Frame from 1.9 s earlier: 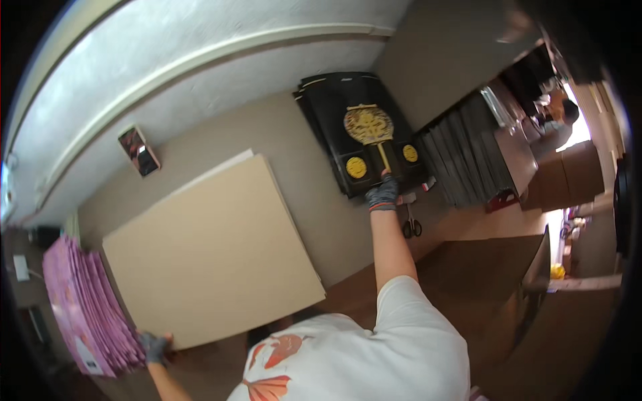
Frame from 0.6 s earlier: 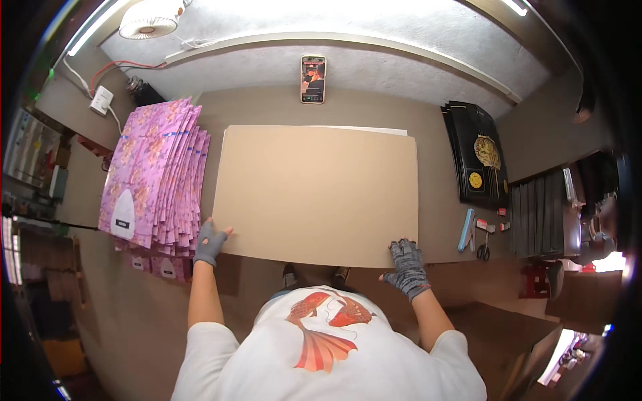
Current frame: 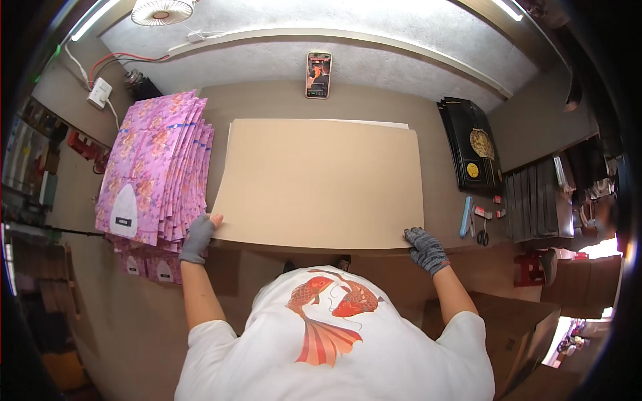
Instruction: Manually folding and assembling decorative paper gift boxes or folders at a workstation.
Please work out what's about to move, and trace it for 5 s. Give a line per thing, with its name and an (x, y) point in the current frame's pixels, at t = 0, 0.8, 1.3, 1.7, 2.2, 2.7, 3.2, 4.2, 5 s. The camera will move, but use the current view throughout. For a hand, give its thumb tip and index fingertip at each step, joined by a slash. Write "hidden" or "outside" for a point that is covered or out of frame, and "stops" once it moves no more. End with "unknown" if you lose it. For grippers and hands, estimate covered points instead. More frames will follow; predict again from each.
left hand: (220, 216)/(218, 216) (227, 204)/(224, 197) (247, 206)/(233, 171) (251, 228)/(270, 193) (139, 366)/outside (144, 368)/outside (247, 230)/(230, 212) (226, 214)/(219, 181) (315, 205)/(309, 170)
right hand: (411, 248)/(404, 234) (458, 216)/(449, 201) (415, 208)/(419, 204) (411, 215)/(418, 208) (414, 212)/(420, 207) (414, 214)/(420, 207) (416, 210)/(422, 207) (410, 213)/(420, 206) (409, 214)/(421, 202)

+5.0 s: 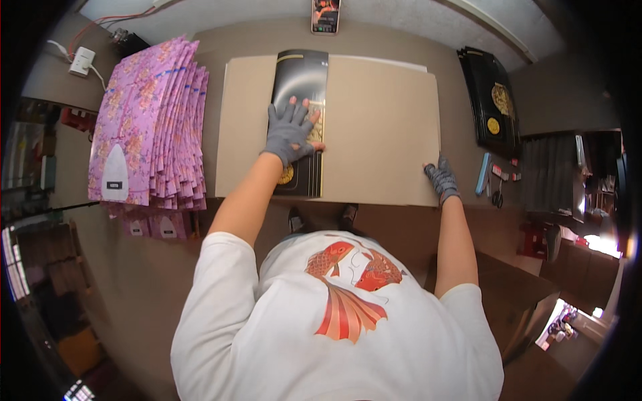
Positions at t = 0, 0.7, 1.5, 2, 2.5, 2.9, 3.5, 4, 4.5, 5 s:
black and gold paper folder with tan inside: (341, 128) (341, 131) (343, 132) (343, 130) (325, 125) (329, 124) (327, 126) (322, 127) (326, 127) (350, 126)
left hand: (323, 149)/(317, 110) (304, 177)/(315, 119) (309, 173)/(310, 114) (306, 188)/(313, 124) (309, 185)/(314, 124) (309, 159)/(309, 116) (311, 143)/(301, 95) (211, 132)/(236, 117) (234, 145)/(232, 126) (317, 151)/(309, 119)
right hand: (424, 164)/(437, 153) (425, 164)/(436, 154) (425, 165)/(438, 156) (431, 164)/(442, 150) (332, 161)/(347, 110) (334, 164)/(346, 120) (335, 169)/(345, 119) (418, 149)/(436, 111) (274, 174)/(276, 131) (324, 121)/(317, 120)

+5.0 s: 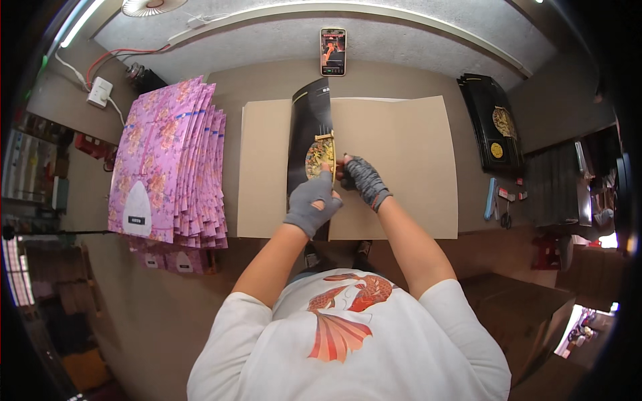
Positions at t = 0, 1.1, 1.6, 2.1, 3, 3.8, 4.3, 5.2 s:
black and gold paper folder with tan inside: (361, 166) (360, 170) (360, 170) (358, 168) (349, 173) (357, 169) (344, 170) (345, 171)
left hand: (333, 193)/(324, 163) (325, 226)/(311, 195) (338, 245)/(328, 210) (338, 242)/(334, 212) (345, 244)/(338, 220) (326, 175)/(315, 150) (329, 179)/(328, 153) (344, 196)/(341, 161)
right hand: (337, 163)/(331, 162) (336, 176)/(346, 168) (337, 178)/(345, 170) (335, 173)/(342, 150) (283, 95)/(283, 83) (415, 198)/(434, 174) (363, 202)/(377, 158) unknown

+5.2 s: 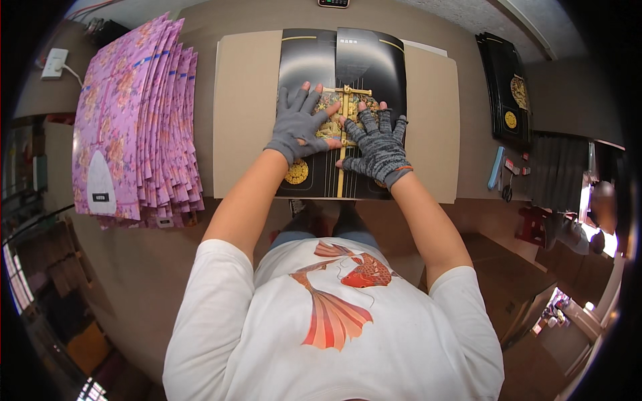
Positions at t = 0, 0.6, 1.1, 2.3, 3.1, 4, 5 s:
black and gold paper folder with tan inside: (342, 114) (343, 112) (340, 117) (343, 112) (495, 109) (512, 93) (512, 93)
black and gold paper folder with tan inside: (245, 110) (245, 110) (245, 110) (245, 110) (245, 110) (346, 110) (374, 118)
left hand: (340, 144)/(338, 103) (341, 145)/(339, 102) (335, 148)/(332, 114) (272, 158)/(270, 161) (344, 158)/(340, 158) (233, 153)/(209, 151) (322, 153)/(308, 93)

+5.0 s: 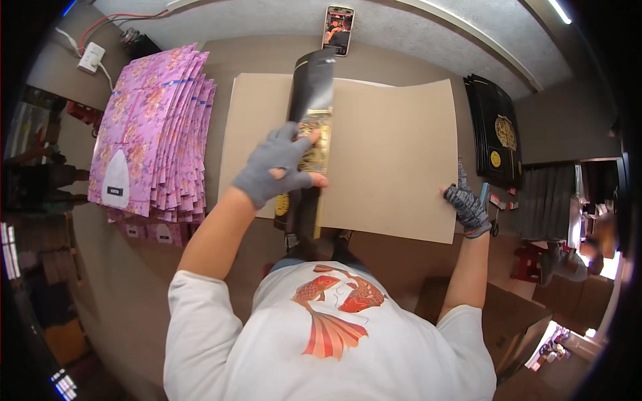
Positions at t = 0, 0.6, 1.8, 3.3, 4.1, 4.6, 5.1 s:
black and gold paper folder with tan inside: (356, 155) (343, 155) (330, 153) (331, 151) stops
left hand: (310, 183)/(303, 132) (304, 198)/(321, 140) (302, 202)/(318, 137) (310, 198)/(329, 142) (327, 176)/(326, 159) (324, 189)/(325, 152) (319, 112)/(318, 82)
right hand: (444, 185)/(449, 159) (428, 155)/(411, 127) unknown

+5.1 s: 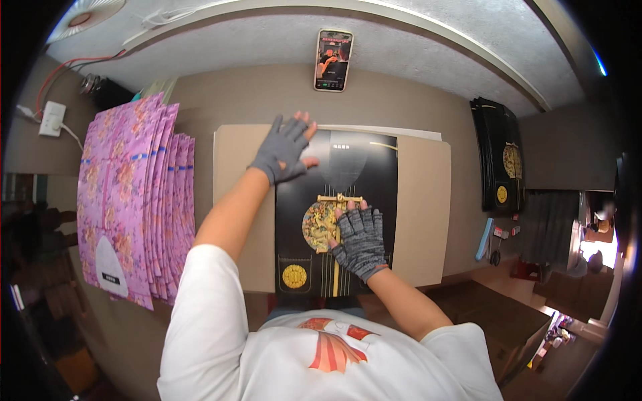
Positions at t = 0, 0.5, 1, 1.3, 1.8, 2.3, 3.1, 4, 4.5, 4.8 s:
black and gold paper folder with tan inside: (336, 213) (335, 214) (339, 218) (359, 218) (460, 204) (504, 156) (504, 163) stops
black and gold paper folder with tan inside: (239, 165) (239, 165) (239, 165) (239, 165) (239, 165) (333, 196) (340, 209) (350, 213) (336, 206) (338, 208)
left hand: (317, 161)/(313, 124) (312, 278)/(309, 237) (290, 266)/(273, 248) (317, 264)/(323, 266) (369, 270)/(367, 262) (239, 254)/(200, 243) (211, 249)/(208, 243) (330, 254)/(331, 202) (319, 263)/(324, 198) (318, 265)/(326, 201)
right hand: (334, 242)/(340, 209) (336, 234)/(344, 204) (367, 283)/(378, 258) (415, 272)/(416, 270) (479, 252)/(478, 254) (514, 194)/(511, 194) (473, 222)/(453, 217) (417, 245)/(422, 196) (339, 239)/(350, 197) (361, 224)/(382, 180)

